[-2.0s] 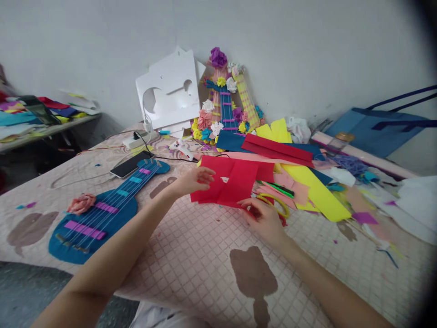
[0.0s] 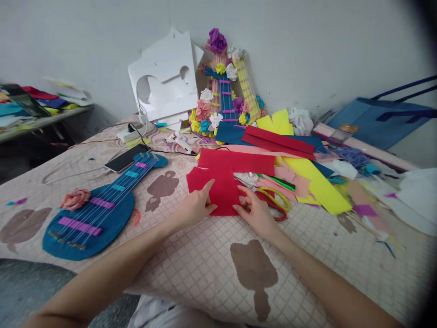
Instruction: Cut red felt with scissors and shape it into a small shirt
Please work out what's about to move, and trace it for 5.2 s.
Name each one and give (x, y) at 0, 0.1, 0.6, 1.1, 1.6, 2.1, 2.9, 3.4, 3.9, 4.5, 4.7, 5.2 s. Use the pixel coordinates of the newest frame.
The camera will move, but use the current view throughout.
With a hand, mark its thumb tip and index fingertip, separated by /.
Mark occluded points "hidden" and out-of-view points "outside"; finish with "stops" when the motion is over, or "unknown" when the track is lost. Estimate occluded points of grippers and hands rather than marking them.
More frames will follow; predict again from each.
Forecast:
small red felt piece: (199, 179) (199, 179) (199, 179) (199, 179) (199, 179) (199, 179) (199, 179) (199, 179) (199, 179) (199, 179) (198, 182) (195, 165)
left hand: (213, 206)/(214, 182) (213, 206)/(214, 182) (213, 205)/(214, 184) (213, 205)/(215, 185) (212, 204)/(214, 185) (212, 203)/(215, 188) (212, 203)/(214, 193) (223, 206)/(216, 199) (218, 209)/(215, 199) (190, 177)/(189, 174) (191, 178)/(189, 175) (182, 170)/(182, 170)
right hand: (237, 205)/(237, 189) (237, 205)/(236, 189) (237, 207)/(234, 193) (237, 206)/(235, 193) (236, 206)/(235, 194) (237, 204)/(234, 193) (236, 204)/(234, 193) (237, 205)/(234, 194) (227, 238)/(223, 211) (224, 229)/(214, 215) stops

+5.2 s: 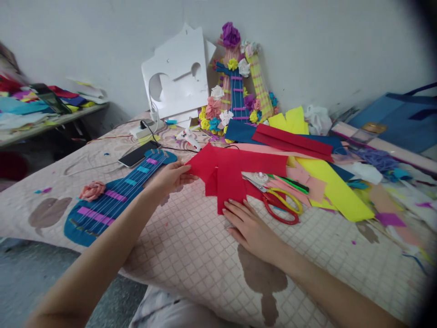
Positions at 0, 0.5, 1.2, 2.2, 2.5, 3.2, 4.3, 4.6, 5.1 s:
small red felt piece: (204, 163) (207, 173) (207, 173) (207, 173) (207, 173) (207, 173) (206, 171) (206, 171) (200, 179)
left hand: (191, 167)/(191, 167) (218, 196)/(222, 197) (223, 201)/(225, 200) (220, 197)/(219, 183) (220, 197)/(219, 182) (220, 197)/(222, 188) (229, 185)/(228, 179) (228, 182)/(228, 179) (196, 162)/(197, 163)
right hand: (231, 227)/(221, 214) (242, 211)/(237, 195) (246, 203)/(240, 203) (246, 208)/(239, 201) (246, 206)/(241, 197) (244, 212)/(238, 202) (246, 216)/(239, 205) (246, 216)/(239, 205) (247, 211)/(245, 192)

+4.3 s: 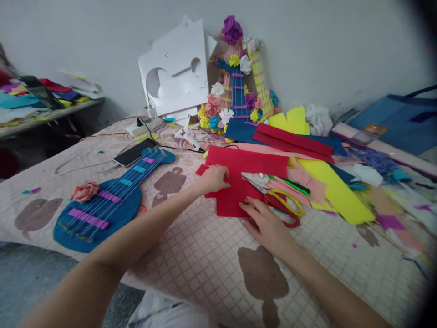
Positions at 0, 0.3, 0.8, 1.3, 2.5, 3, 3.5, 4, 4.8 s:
small red felt piece: (205, 171) (205, 171) (199, 180) (192, 174) stops
left hand: (229, 186)/(228, 179) (228, 182)/(228, 180) (195, 162)/(196, 163) (225, 186)/(224, 180) (222, 182)/(223, 179) (220, 206)/(223, 200) (221, 211)/(222, 201) stops
right hand: (246, 219)/(239, 206) (246, 218)/(239, 206) (248, 214)/(246, 194) (248, 214)/(243, 197) stops

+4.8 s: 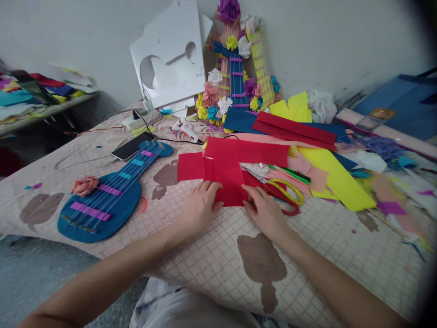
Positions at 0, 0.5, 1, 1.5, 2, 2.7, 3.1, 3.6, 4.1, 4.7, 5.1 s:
left hand: (218, 201)/(222, 191) (223, 210)/(233, 205) (221, 212)/(230, 205) (201, 216)/(214, 209) (204, 213)/(217, 206) (208, 207)/(214, 205) (212, 206)/(215, 204) (214, 208)/(219, 203) (215, 207)/(219, 197) (221, 207)/(219, 205) (214, 199)/(217, 196)
right hand: (248, 200)/(241, 187) (248, 200)/(241, 188) (237, 223)/(233, 206) (255, 219)/(249, 202) (254, 217)/(246, 204) (242, 213)/(231, 204) (240, 206)/(232, 206) (237, 206)/(233, 206) stops

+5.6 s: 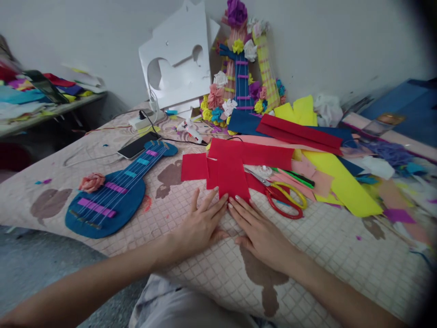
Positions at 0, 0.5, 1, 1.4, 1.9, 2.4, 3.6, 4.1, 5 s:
large red felt rectangle: (233, 185) (233, 186) (235, 180) (241, 177) (238, 199) (237, 199) (237, 214) (244, 216) (235, 220)
left hand: (228, 234)/(231, 205) (211, 223)/(218, 204) (218, 202)/(227, 185) (235, 181)/(226, 184) (234, 191)/(226, 189) (228, 200)/(223, 192) (235, 196)/(236, 185) (239, 198)/(239, 191) (235, 203)/(230, 200)
right hand: (233, 236)/(229, 207) (251, 214)/(241, 204) (255, 204)/(245, 202) (275, 187)/(263, 177) (248, 199)/(250, 197) (248, 203)/(248, 198) (258, 194)/(249, 192) (267, 192)/(257, 187) (252, 200)/(251, 193)

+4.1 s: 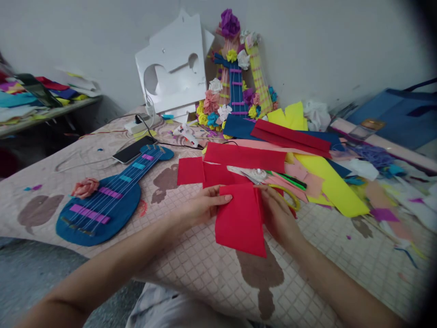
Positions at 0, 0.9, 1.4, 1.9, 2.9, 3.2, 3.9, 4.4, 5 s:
large red felt rectangle: (240, 219) (231, 223) (228, 225) (228, 220) (228, 222) stops
left hand: (235, 201)/(234, 194) (230, 206)/(226, 203) (212, 221)/(231, 206) (219, 196)/(223, 190) (211, 194)/(219, 195) (212, 196)/(219, 198) (216, 205)/(216, 203) (215, 207)/(216, 206) (218, 208)/(231, 201)
right hand: (261, 194)/(252, 190) (247, 203)/(246, 196) (249, 227)/(233, 210) (244, 201)/(239, 196) (252, 203)/(244, 204) (252, 206)/(242, 207) (254, 213)/(241, 208) (223, 232)/(219, 203) (237, 223)/(234, 195)

